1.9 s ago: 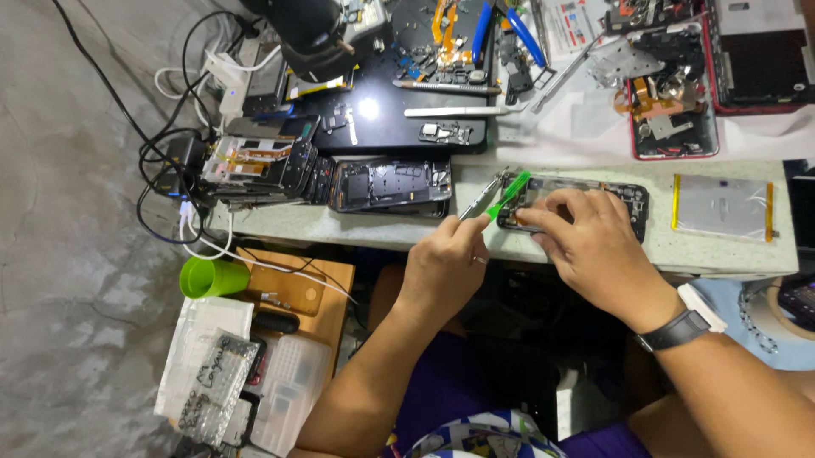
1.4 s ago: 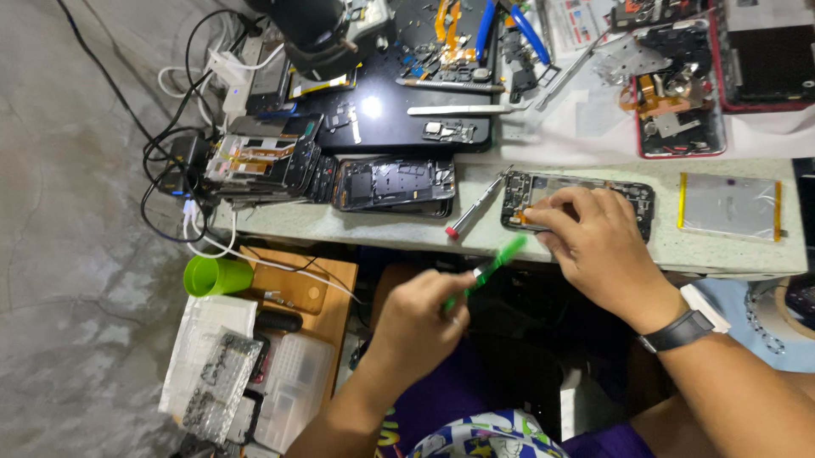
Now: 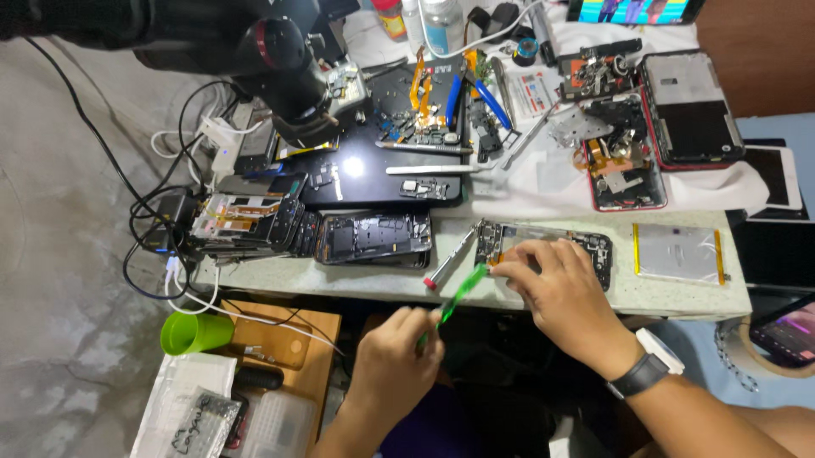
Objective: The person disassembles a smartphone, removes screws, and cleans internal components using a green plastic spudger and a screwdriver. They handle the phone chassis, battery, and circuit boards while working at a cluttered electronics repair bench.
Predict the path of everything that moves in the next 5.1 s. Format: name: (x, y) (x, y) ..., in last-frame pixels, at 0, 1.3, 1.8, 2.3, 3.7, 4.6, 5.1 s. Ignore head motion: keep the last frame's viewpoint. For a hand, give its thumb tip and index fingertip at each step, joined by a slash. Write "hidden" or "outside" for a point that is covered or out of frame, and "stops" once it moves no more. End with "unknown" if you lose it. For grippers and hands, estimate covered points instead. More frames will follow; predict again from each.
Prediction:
green plastic brush: (452, 303) (539, 109) (524, 128) stops
silver screwdriver with red cap: (452, 256) (452, 256) (452, 256) (436, 268) (367, 263) (371, 261) (410, 283)
small black phone speaker module: (423, 188) (423, 188) (423, 188) (423, 188) (420, 192) (530, 213) (518, 227)
left hand: (437, 333)/(434, 325) (524, 135)/(528, 123) (443, 255)/(442, 252) (432, 286)/(423, 287) (343, 254)/(356, 255) (342, 257)/(362, 255) (411, 247)/(424, 269)
right hand: (520, 283)/(498, 267) (509, 285)/(508, 269) (512, 287)/(515, 273) (505, 294)/(514, 280) (432, 219)/(425, 198) (555, 207)/(553, 198) (544, 216)/(534, 203)

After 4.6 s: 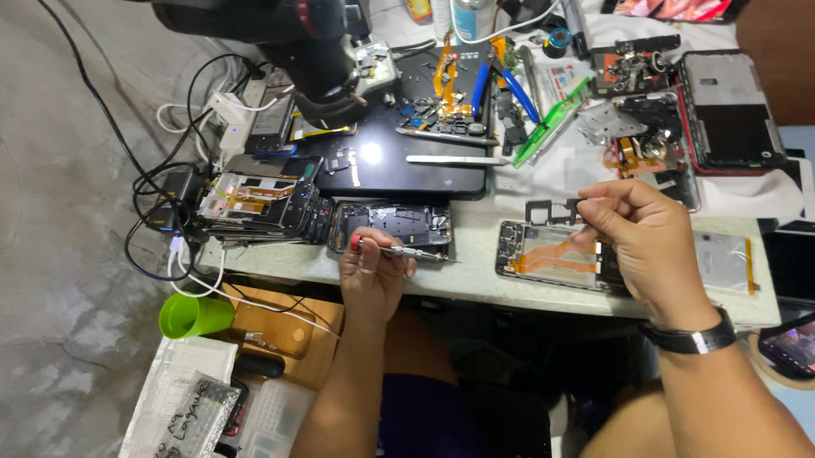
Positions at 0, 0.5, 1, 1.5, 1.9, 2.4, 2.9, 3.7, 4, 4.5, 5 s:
silver screwdriver with red cap: (397, 251) (437, 274) (448, 256) (445, 253) (437, 240) (481, 215) (483, 217) (496, 218) (501, 221) (505, 243) (499, 231)
small black phone speaker module: (554, 211) (542, 226) (501, 235) (495, 239) (486, 234) (513, 239) (512, 240) (523, 242) (527, 243) (524, 267) (517, 257)
left hand: (362, 244)/(382, 243) (436, 239)/(448, 262) (485, 255)/(487, 252) (482, 256)/(481, 244) (471, 230)/(473, 219) (506, 224)/(510, 211) (504, 223)/(507, 210) (515, 227)/(517, 214) (520, 226)/(520, 211) (520, 248)/(520, 233) (511, 236)/(509, 224)
right hand: (587, 207)/(585, 198) (576, 216)/(565, 202) (539, 221)/(527, 201) (529, 236)/(515, 215) (537, 230)/(526, 223) (638, 282)/(637, 259) (627, 295)/(627, 270) (619, 310)/(622, 279) (616, 310)/(620, 277) (601, 304)/(606, 266) (532, 303)/(525, 265)

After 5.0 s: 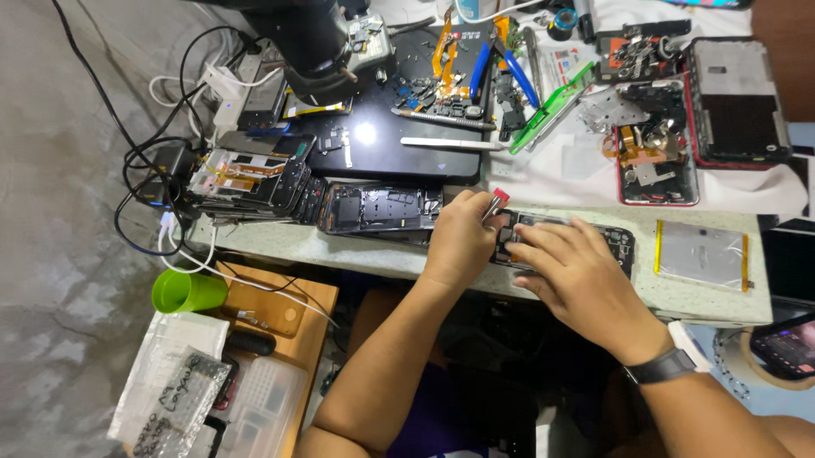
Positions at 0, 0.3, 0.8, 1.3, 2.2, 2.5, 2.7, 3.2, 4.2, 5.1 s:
silver screwdriver with red cap: (490, 212) (494, 210) (442, 236) (444, 205) (470, 231) (469, 227) (469, 222) (464, 204) (483, 204) (467, 203)
left hand: (502, 218)/(500, 205) (502, 214)/(499, 210) (443, 204)/(463, 211) (448, 211)/(449, 196) (488, 235)/(481, 219) (478, 237)/(479, 215) (473, 231)/(478, 210) (461, 207)/(435, 179) (484, 204)/(455, 175) (456, 207)/(404, 181)
right hand: (518, 283)/(512, 245) (520, 276)/(514, 249) (516, 265)/(509, 248) (495, 252)/(506, 243) (518, 214)/(519, 208) (518, 211)/(523, 208) (518, 209)/(526, 205) (521, 209)/(525, 205) (524, 226)/(527, 216) (577, 186)/(563, 195)

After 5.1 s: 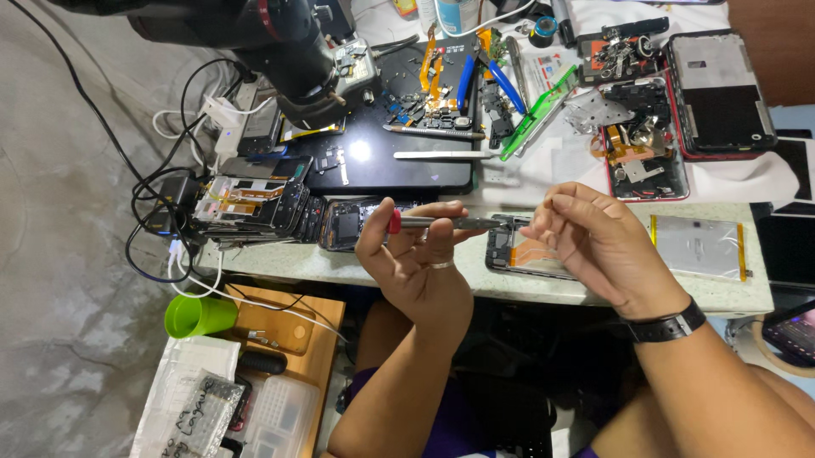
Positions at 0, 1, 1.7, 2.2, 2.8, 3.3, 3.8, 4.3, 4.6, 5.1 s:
silver screwdriver with red cap: (452, 223) (488, 220) (500, 213) (494, 217) (491, 212) (505, 196) (506, 195) (509, 195) (515, 197) (517, 200)
left hand: (441, 228)/(389, 205) (491, 228)/(444, 213) (522, 225)/(472, 198) (518, 221)/(454, 208) (512, 216)/(448, 203) (514, 201)/(502, 159) (513, 201)/(504, 155) (515, 201)/(510, 157) (528, 199)/(522, 162) (511, 190)/(515, 158)
right hand: (562, 197)/(550, 207) (561, 205)/(546, 210) (561, 202)/(544, 207) (563, 203)/(548, 209) (559, 199)/(540, 200) (521, 258)/(528, 236) (520, 264)/(531, 242) (519, 264)/(534, 245) (524, 236)/(534, 217) (510, 234)/(524, 216)

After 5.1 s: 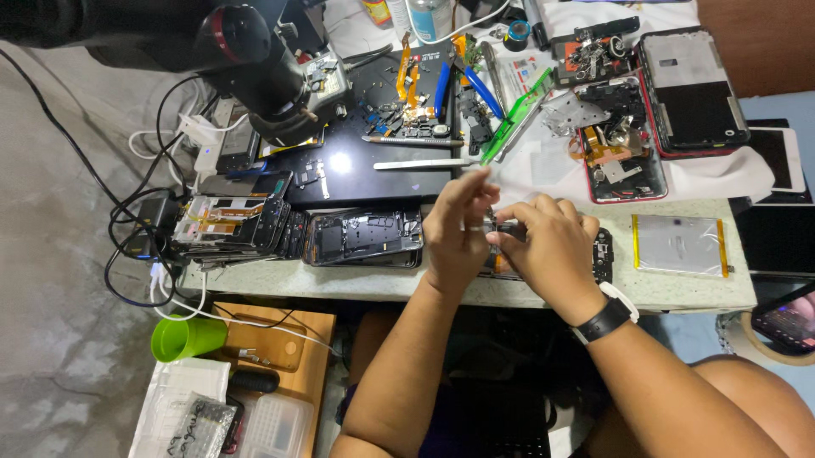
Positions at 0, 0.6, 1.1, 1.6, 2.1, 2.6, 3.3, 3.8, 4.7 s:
silver screwdriver with red cap: (489, 207) (496, 213) (489, 206) (491, 208) (487, 209) (489, 211) (490, 213) (489, 211) (455, 202)
left hand: (484, 197)/(484, 166) (504, 202)/(509, 169) (493, 196)/(493, 164) (499, 204)/(492, 170) (488, 199)/(484, 166) (490, 207)/(484, 167) (499, 208)/(497, 175) (494, 204)/(477, 173) (470, 205)/(416, 185)
right hand: (489, 239)/(502, 220) (499, 239)/(505, 219) (493, 240)/(501, 223) (497, 238)/(499, 223) (489, 244)/(499, 223) (494, 242)/(500, 223) (501, 246)/(501, 217) (490, 242)/(499, 221) (509, 219)/(515, 213)

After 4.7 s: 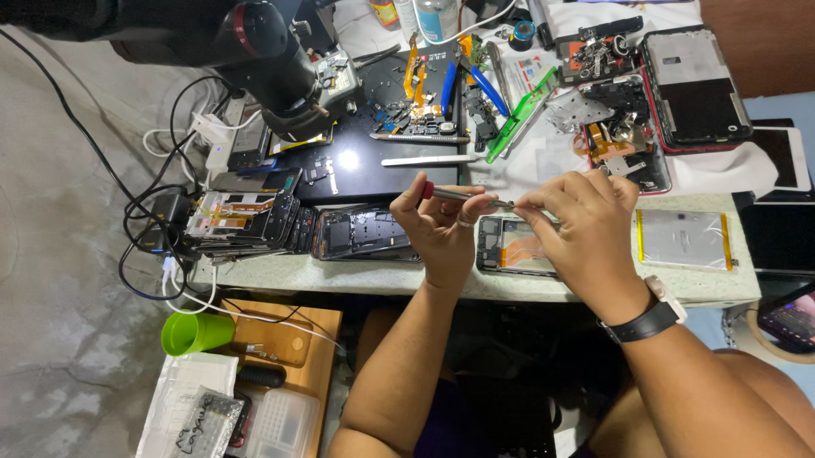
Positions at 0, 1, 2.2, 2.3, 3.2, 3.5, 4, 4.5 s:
silver screwdriver with red cap: (466, 196) (453, 203) (472, 196) (472, 196) (474, 202) (474, 205) (483, 206) (484, 207)
left hand: (480, 200)/(427, 179) (473, 203)/(398, 193) (486, 195)/(419, 184) (486, 195)/(419, 183) (488, 204)/(414, 192) (489, 206)/(413, 194) (500, 206)/(425, 193) (500, 209)/(428, 196)
right hand: (520, 213)/(525, 207) (547, 190)/(536, 190) (555, 192)/(544, 191) (554, 192)/(543, 191) (563, 190)/(555, 196) (564, 197)/(556, 202) (558, 204)/(552, 200) (553, 201)/(549, 201)

